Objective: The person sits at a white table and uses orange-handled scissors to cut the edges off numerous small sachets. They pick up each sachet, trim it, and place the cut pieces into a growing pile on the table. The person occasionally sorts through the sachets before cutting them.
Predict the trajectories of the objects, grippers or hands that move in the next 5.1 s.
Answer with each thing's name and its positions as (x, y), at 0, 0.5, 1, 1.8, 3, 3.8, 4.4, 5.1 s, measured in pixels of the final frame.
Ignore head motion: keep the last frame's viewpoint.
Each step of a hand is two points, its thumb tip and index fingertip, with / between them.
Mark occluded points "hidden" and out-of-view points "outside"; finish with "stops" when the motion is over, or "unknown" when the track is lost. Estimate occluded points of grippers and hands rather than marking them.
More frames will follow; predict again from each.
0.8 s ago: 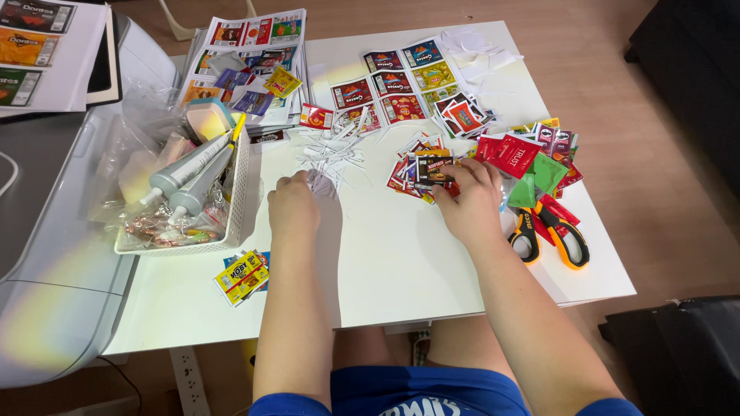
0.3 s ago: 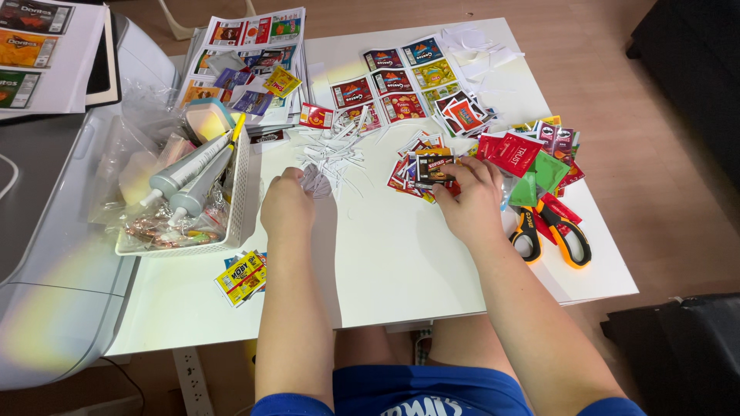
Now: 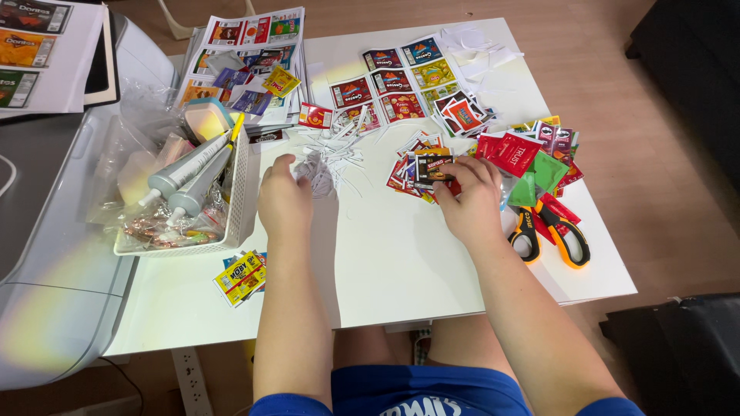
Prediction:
red snack label with yellow logo: hidden hidden (410, 178) (408, 186) (423, 166) (423, 166) (423, 166) hidden
red snack label with yellow logo: (316, 116) (316, 116) (316, 116) (316, 116) (316, 116) (316, 116) (317, 116) (394, 162)
left hand: (300, 181)/(289, 160) (381, 178)/(392, 174) (422, 190)/(418, 194) (396, 175)/(396, 157) (403, 207)/(404, 194) (354, 160)/(346, 142) (317, 126)/(313, 124) (383, 160)/(385, 130)
right hand: (438, 186)/(444, 170) (427, 186)/(418, 183) (423, 192)/(423, 171) (416, 203)/(429, 160) (452, 198)/(461, 173) (429, 188)/(446, 165) (434, 189)/(444, 171) (428, 183)/(435, 168)

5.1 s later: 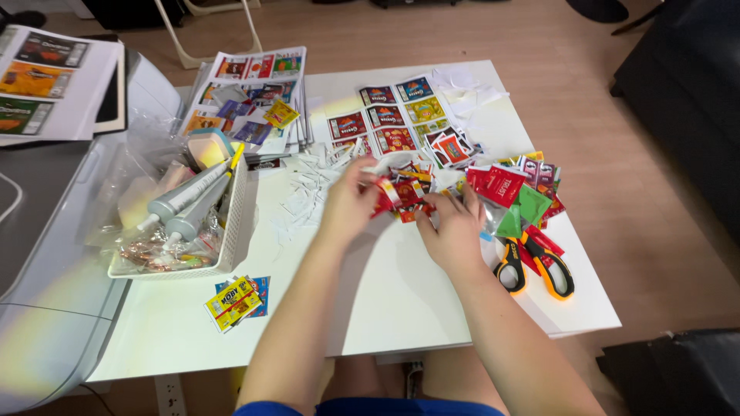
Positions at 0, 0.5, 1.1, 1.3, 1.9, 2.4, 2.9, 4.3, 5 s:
red snack label with yellow logo: (385, 194) (406, 210) (414, 201) (424, 198) (421, 196) (421, 196) (421, 196) hidden hidden
bunch of red Trust and silver sachets: (494, 194) (494, 194) (494, 194) (494, 194) (494, 194) (484, 197) (502, 182) (405, 169) (405, 169)
orange and black scissors: (528, 259) (528, 259) (528, 259) (528, 259) (528, 259) (528, 259) (528, 259) (528, 259) (509, 250)
left hand: (375, 192)/(377, 164) (402, 208)/(393, 179) (405, 214)/(411, 192) (420, 240)/(427, 223) (426, 237)/(430, 220) (457, 261)/(460, 232) (450, 233)/(449, 205) (415, 220)/(415, 205) (384, 212)/(378, 186)
right hand: (418, 214)/(425, 200) (417, 214)/(418, 200) (429, 209)/(433, 191) (453, 205)/(455, 195) (511, 216)/(534, 205) (473, 217)/(514, 179) (515, 191)/(526, 176) (441, 168)/(440, 158) (518, 271)/(529, 258)

